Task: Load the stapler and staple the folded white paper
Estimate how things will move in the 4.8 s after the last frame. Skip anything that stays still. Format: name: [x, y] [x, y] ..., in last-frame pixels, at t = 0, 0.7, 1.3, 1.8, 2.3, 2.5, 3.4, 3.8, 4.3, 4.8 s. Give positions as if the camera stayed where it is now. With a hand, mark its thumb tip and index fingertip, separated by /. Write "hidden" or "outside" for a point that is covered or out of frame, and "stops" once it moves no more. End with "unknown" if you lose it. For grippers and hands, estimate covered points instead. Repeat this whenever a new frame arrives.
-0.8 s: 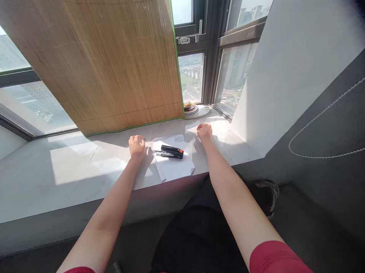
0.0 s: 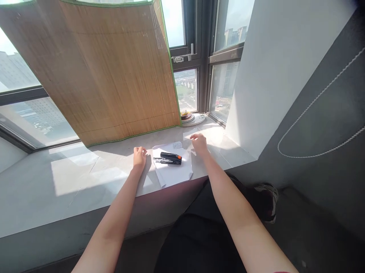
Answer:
left hand: [145, 151]/[146, 152] [152, 155]/[156, 154] [156, 156]/[156, 151] [162, 162]/[162, 160] [161, 162]/[161, 161] [161, 162]/[161, 162] [161, 163]/[161, 162] [161, 163]/[160, 163] [161, 164]/[160, 158] [163, 164]/[160, 158]
right hand: [195, 141]/[190, 139] [173, 151]/[173, 147] [173, 161]/[170, 158] [173, 161]/[170, 158] [174, 161]/[171, 158] [173, 161]/[171, 158] [174, 160]/[171, 158] [173, 161]/[171, 158] [174, 159]/[169, 155] [169, 163]/[164, 160]

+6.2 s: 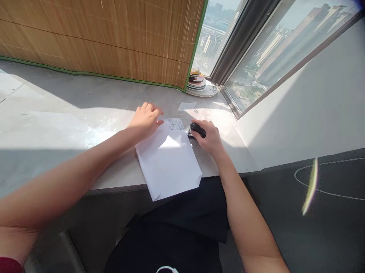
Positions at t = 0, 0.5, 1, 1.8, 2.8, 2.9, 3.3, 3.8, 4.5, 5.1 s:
black stapler with orange button: [198, 131] [195, 132] [193, 133] [190, 135] [152, 137] [153, 135] [160, 135] [160, 135] [199, 128] [200, 130]
folded white paper: [168, 158] [167, 166] [167, 168] [166, 167] [165, 166] [165, 166] [165, 166] [165, 166] [205, 151] [203, 147]
left hand: [164, 122]/[162, 119] [188, 162]/[194, 148] [189, 162]/[195, 149] [188, 161]/[193, 149] [75, 59]/[86, 86] [70, 60]/[83, 87] [92, 72]/[91, 93] [96, 72]/[94, 93] [99, 73]/[95, 92] [96, 77]/[93, 94]
right hand: [193, 131]/[190, 122] [195, 128]/[187, 122] [194, 129]/[186, 125] [191, 134]/[184, 129] [161, 142]/[157, 139] [159, 142]/[157, 140] [202, 123]/[200, 134] [180, 124]/[182, 132] [198, 134]/[200, 132] [227, 131]/[226, 138]

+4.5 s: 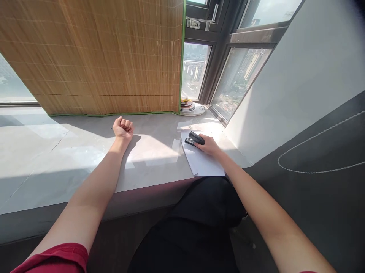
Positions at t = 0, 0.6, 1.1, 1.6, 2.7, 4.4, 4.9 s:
black stapler with orange button: [195, 140] [197, 141] [197, 141] [189, 142] [141, 148] [153, 147] [170, 142]
folded white paper: [202, 156] [203, 155] [203, 155] [194, 157] [156, 174] [156, 174] [178, 167]
left hand: [122, 114]/[119, 126] [120, 117]/[117, 127] [121, 115]/[119, 126] [124, 115]/[120, 126] [120, 134]/[111, 138] [132, 144]/[135, 147] [159, 153]/[159, 147]
right hand: [194, 144]/[195, 142] [219, 139]/[221, 145] [216, 132]/[216, 138] [180, 133]/[176, 128] [187, 137]/[187, 141] [161, 154]/[162, 149] [174, 150]/[175, 146]

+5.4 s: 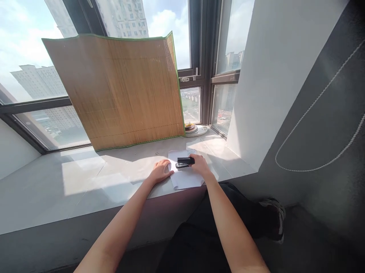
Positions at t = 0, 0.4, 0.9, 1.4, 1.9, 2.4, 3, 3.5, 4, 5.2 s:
black stapler with orange button: [185, 162] [184, 164] [184, 164] [184, 165] [182, 161] [169, 164] [183, 163] [184, 166] stops
left hand: [173, 172]/[172, 165] [171, 172]/[172, 167] [173, 172]/[170, 168] [174, 174]/[170, 167] [167, 164]/[167, 163] [157, 157]/[165, 162] [155, 157]/[158, 156] [162, 167]/[167, 160] unknown
right hand: [191, 166]/[188, 161] [190, 159]/[188, 157] [194, 158]/[193, 164] [193, 159]/[193, 163] [185, 163]/[183, 158] [173, 166]/[168, 167] [185, 166]/[185, 162] [166, 171]/[163, 169] [164, 171]/[162, 173] [200, 146]/[199, 148]

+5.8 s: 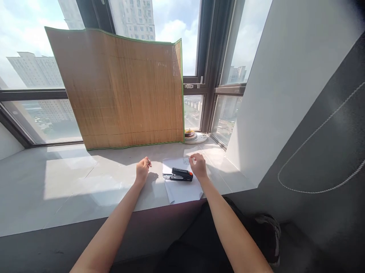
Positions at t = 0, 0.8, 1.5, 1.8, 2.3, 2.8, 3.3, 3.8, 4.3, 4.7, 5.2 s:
black stapler with orange button: [181, 175] [178, 174] [178, 174] [178, 174] [178, 173] [180, 172] [174, 176] [178, 174] [193, 169] [209, 166] [203, 163]
left hand: [148, 156]/[150, 164] [160, 165]/[160, 162] [169, 175]/[168, 174] [169, 175]/[168, 174] [169, 176]/[167, 175] [168, 175]/[166, 173] [173, 180]/[168, 175] [175, 176]/[170, 175] [174, 167]/[175, 169] [186, 171]/[186, 164] [189, 174]/[189, 166]
right hand: [190, 158]/[189, 160] [178, 176]/[175, 168] [178, 176]/[175, 170] [179, 176]/[176, 170] [179, 176]/[176, 170] [179, 174]/[176, 167] [173, 179]/[168, 174] [177, 176]/[174, 172] [190, 169]/[187, 164] [207, 165]/[204, 161] [199, 163]/[196, 160]

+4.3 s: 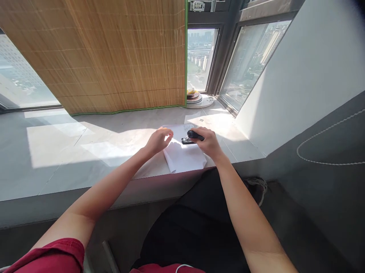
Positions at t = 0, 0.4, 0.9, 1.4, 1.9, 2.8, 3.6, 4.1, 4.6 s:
black stapler with orange button: [193, 137] [213, 134] [206, 131] [206, 132] [205, 133] [205, 130] [189, 130] [184, 136] [184, 136]
left hand: [171, 136]/[172, 138] [186, 140]/[186, 132] [188, 143]/[189, 134] [191, 146]/[197, 141] [192, 145]/[198, 140] [191, 146]/[198, 140] [169, 122]/[171, 125] [154, 120]/[150, 124] unknown
right hand: [191, 138]/[187, 132] [211, 133]/[207, 128] [201, 131]/[198, 127] [202, 130]/[196, 124] [202, 132]/[194, 126] [205, 128]/[199, 122] [191, 130]/[189, 126] [212, 128]/[212, 135] [211, 130]/[212, 136]

